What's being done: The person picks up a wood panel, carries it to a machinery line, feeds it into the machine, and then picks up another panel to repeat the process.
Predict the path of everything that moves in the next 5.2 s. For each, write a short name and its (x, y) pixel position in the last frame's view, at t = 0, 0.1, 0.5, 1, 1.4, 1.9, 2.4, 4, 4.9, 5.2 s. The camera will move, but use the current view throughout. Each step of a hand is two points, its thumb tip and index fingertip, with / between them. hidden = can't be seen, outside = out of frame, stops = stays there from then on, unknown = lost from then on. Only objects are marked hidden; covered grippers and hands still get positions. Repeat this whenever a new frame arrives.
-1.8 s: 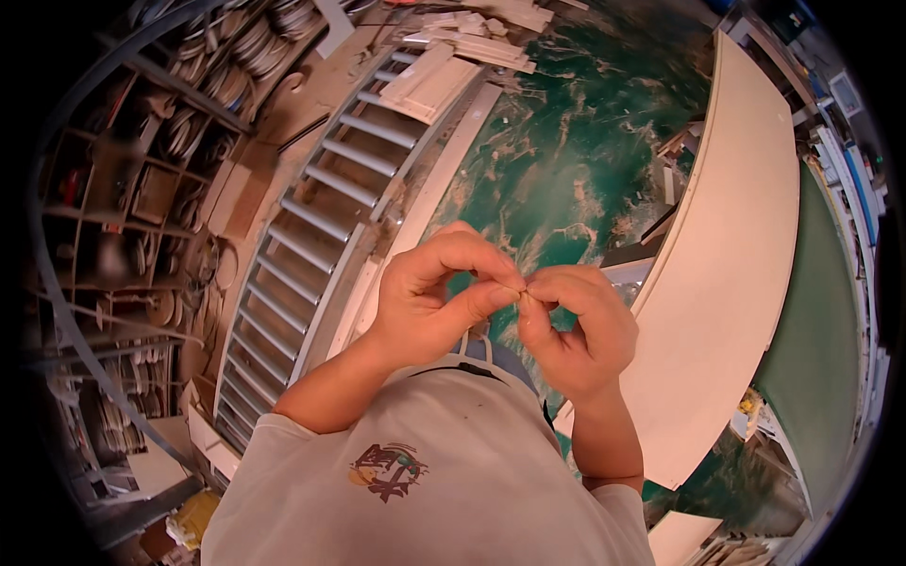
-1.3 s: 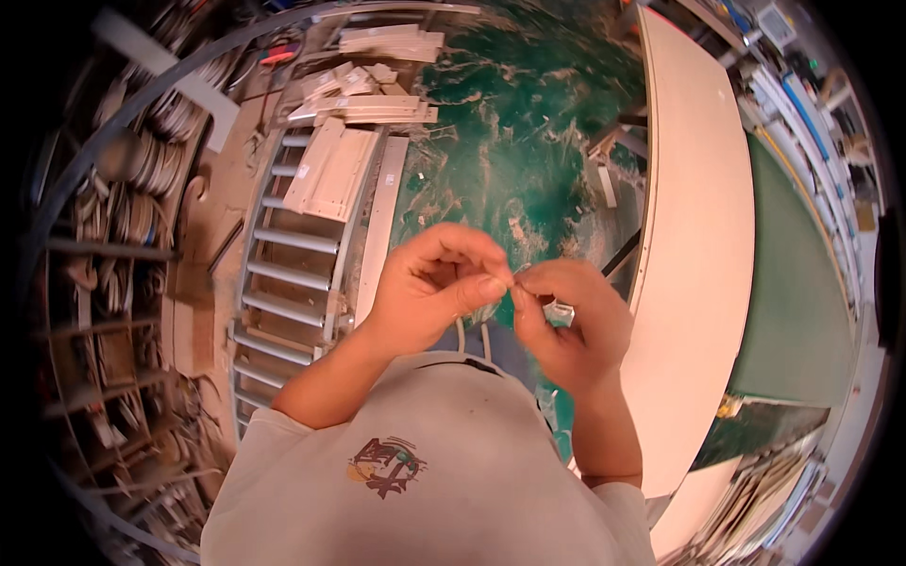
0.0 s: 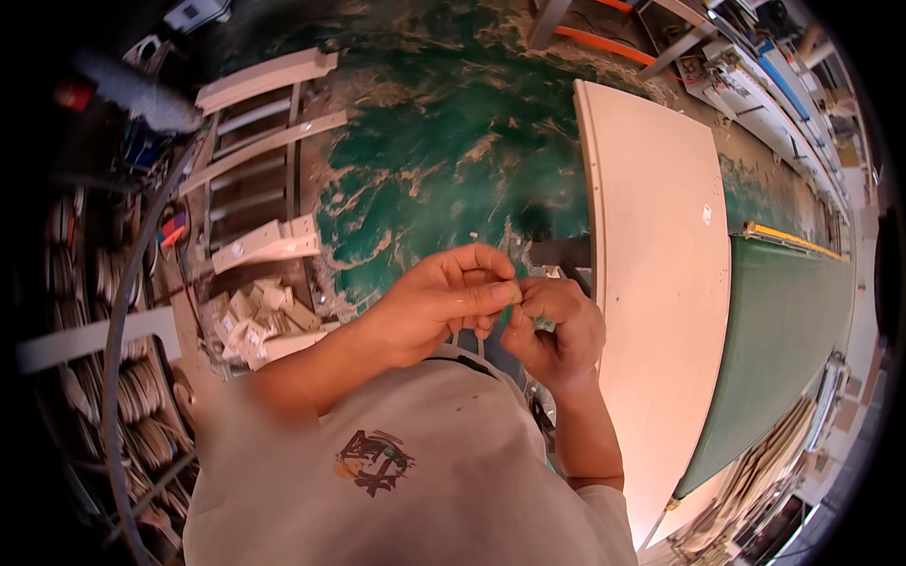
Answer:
long light wood panel with white label: (662, 304) (662, 304) (662, 304) (662, 304) (662, 304) (662, 304) (656, 375) (581, 379) (617, 226) (625, 165)
left hand: (504, 283)/(510, 274) (532, 233)/(534, 226) (584, 159)/(584, 151) (562, 91)/(560, 89) (504, 107)/(503, 108) (500, 222)/(499, 221) (583, 367)/(563, 370) (481, 378)/(468, 373) (505, 179)/(500, 198) (530, 99)/(520, 120)
right hand: (513, 299)/(530, 301) (543, 256)/(562, 255) (601, 174)/(611, 160) (575, 105)/(578, 103) (605, 208)/(604, 209) (647, 430)/(649, 432) (676, 431)/(685, 439) (636, 467)/(624, 471) (716, 422)/(699, 434) (718, 359)/(699, 372)

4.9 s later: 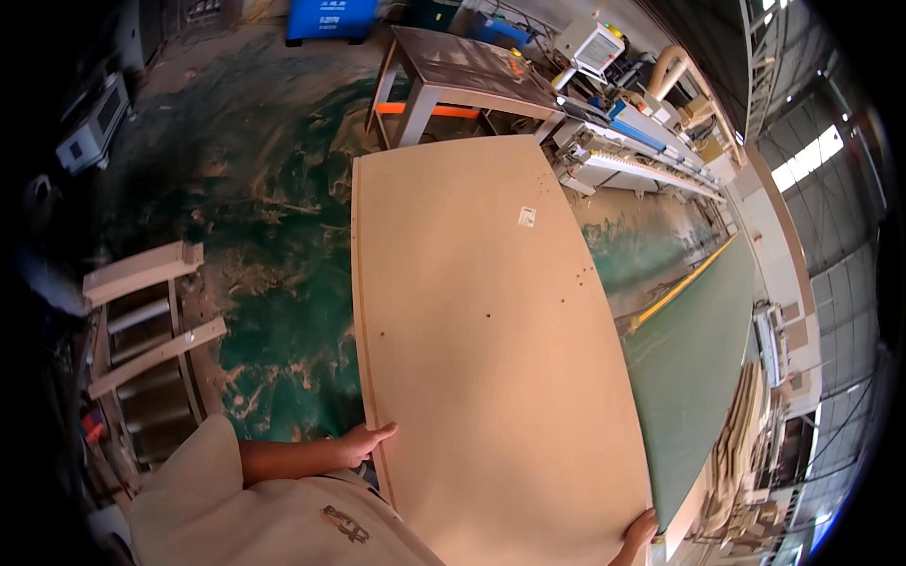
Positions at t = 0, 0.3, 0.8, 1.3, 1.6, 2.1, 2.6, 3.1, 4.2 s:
long light wood panel with white label: (510, 417) (503, 373) (521, 299) (542, 259) (551, 255) (551, 254) (553, 258) (571, 245) (596, 244)
left hand: (398, 425)/(398, 434) (401, 333)/(395, 347) (421, 226)/(413, 241) (475, 184)/(459, 201) (498, 178)/(484, 193) (522, 178)/(510, 187) (541, 187)/(529, 195) (578, 208)/(568, 216) (551, 120)/(548, 126)
right hand: (652, 508)/(643, 519) (635, 468)/(623, 480) (631, 368)/(619, 389) (646, 296)/(637, 316) (654, 289)/(645, 308) (649, 297)/(640, 314) (653, 294)/(646, 309) (641, 216)/(643, 222) (649, 198)/(647, 211)

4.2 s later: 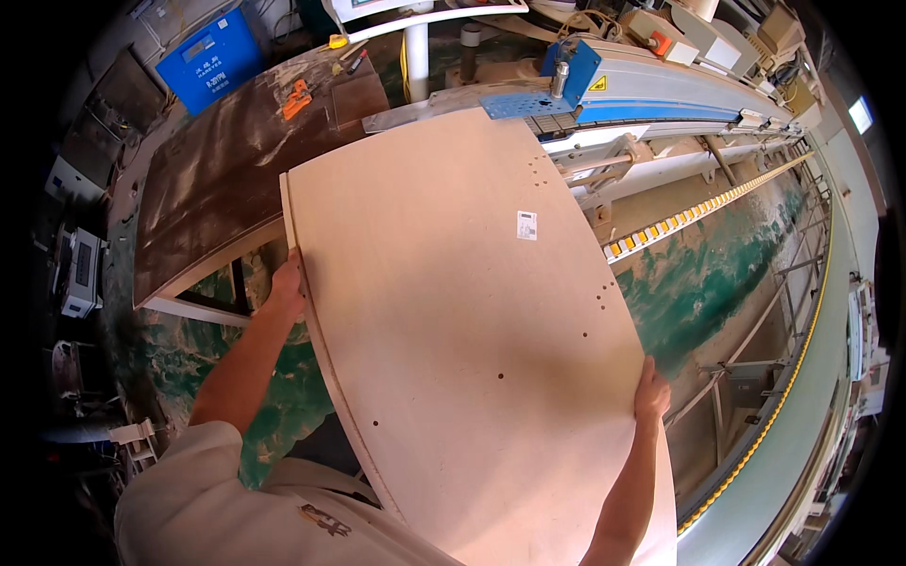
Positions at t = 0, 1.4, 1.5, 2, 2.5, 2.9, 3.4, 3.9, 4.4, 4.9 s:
long light wood panel with white label: (510, 432) (642, 325) (645, 335) (806, 238) stops
left hand: (297, 249)/(312, 252) (456, 202)/(468, 212) (465, 199)/(476, 208) (519, 165)/(520, 180) outside (235, 539)/(241, 532) (234, 553)/(238, 551) (229, 544)/(233, 543) (193, 404)/(193, 399) (224, 529)/(235, 523)
right hand: (650, 356)/(643, 377) (691, 416)/(703, 419) (668, 457)/(678, 461) outside (211, 559)/(206, 559) outside outside outside outside outside

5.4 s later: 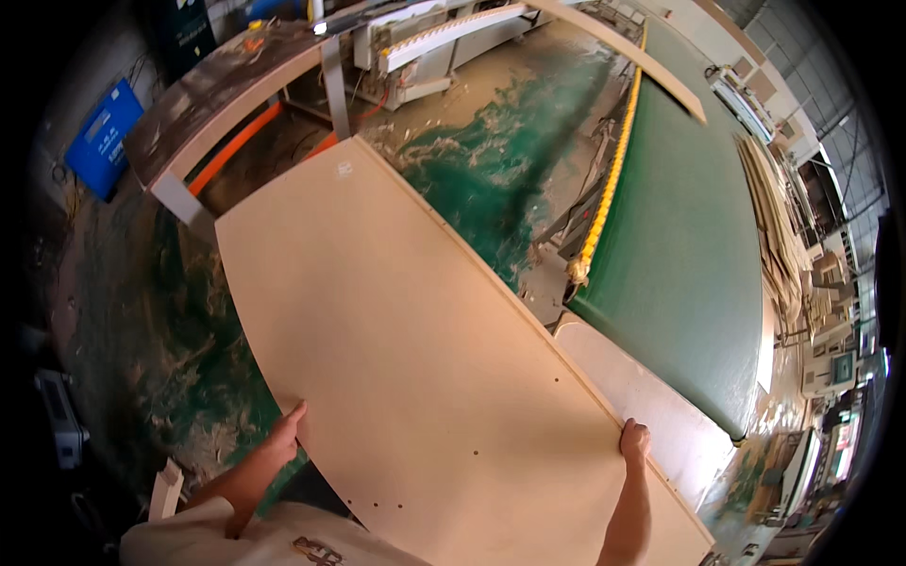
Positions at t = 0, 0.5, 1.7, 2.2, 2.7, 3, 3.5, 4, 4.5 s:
long light wood panel with white label: (453, 396) (463, 353) (453, 200) (452, 192) (478, 161) (462, 174) (469, 129) (478, 123) (490, 114)
left hand: (306, 400)/(313, 400) (290, 353)/(298, 355) (334, 171)/(334, 186) (353, 155)/(349, 169) (397, 121)/(392, 137) (342, 96)/(342, 115) (309, 70)/(311, 87) (323, 63)/(324, 77) (339, 58)/(342, 69)
right hand: (633, 417)/(628, 432) (664, 421)/(662, 426) (620, 187)/(623, 194) (613, 161)/(617, 176) (558, 87)/(564, 86) (506, 52)/(515, 67) (512, 46)/(521, 64) (518, 43)/(526, 59) (526, 41)/(535, 56)

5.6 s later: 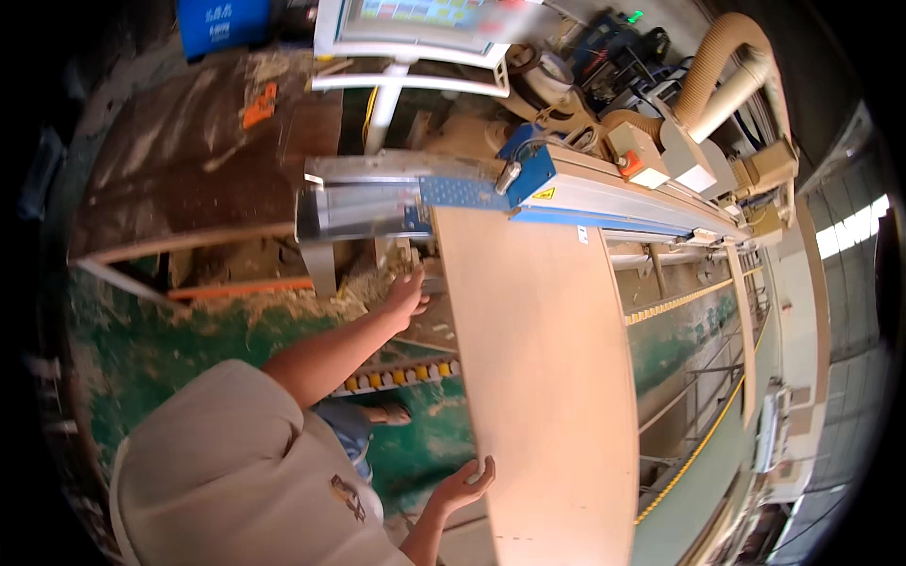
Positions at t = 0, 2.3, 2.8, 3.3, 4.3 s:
left hand: (421, 266)/(423, 278) (276, 328)/(299, 358) (265, 458)/(286, 448) (205, 435)/(207, 429) (187, 540)/(185, 530)
right hand: (477, 463)/(489, 459) (234, 330)/(255, 312) (298, 542)/(294, 539) outside outside

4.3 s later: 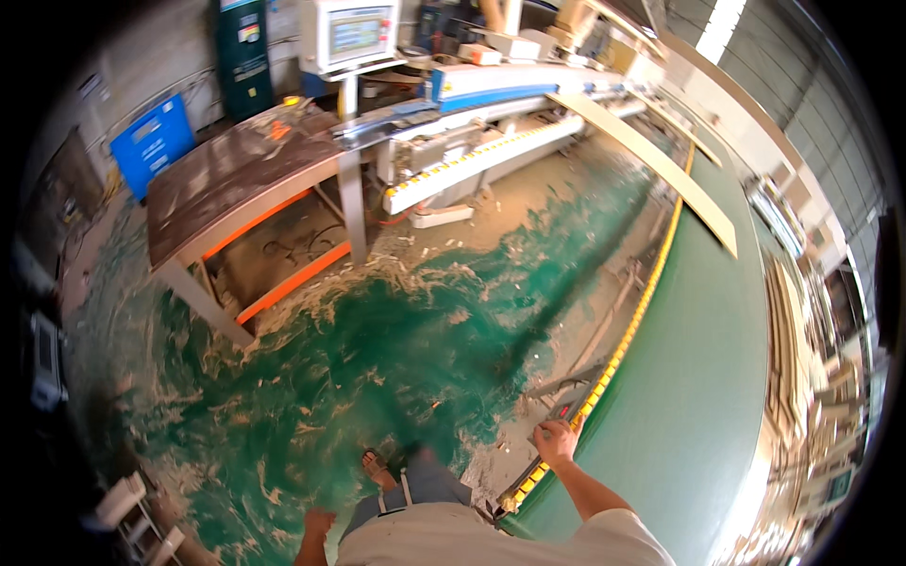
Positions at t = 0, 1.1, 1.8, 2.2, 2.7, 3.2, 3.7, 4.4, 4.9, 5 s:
left hand: (336, 519)/(331, 512) (203, 502)/(184, 463) (189, 525)/(170, 491) (177, 528)/(163, 509) (179, 548)/(169, 536) (207, 556)/(188, 550) (229, 558)/(217, 560) (239, 562)/outside stops
right hand: (538, 427)/(540, 427) (553, 413)/(556, 415) (555, 409)/(558, 414) (554, 409)/(558, 414) (480, 429)/(480, 424) (262, 542)/(251, 538) (243, 549)/(230, 548) (252, 555)/(240, 556) stops

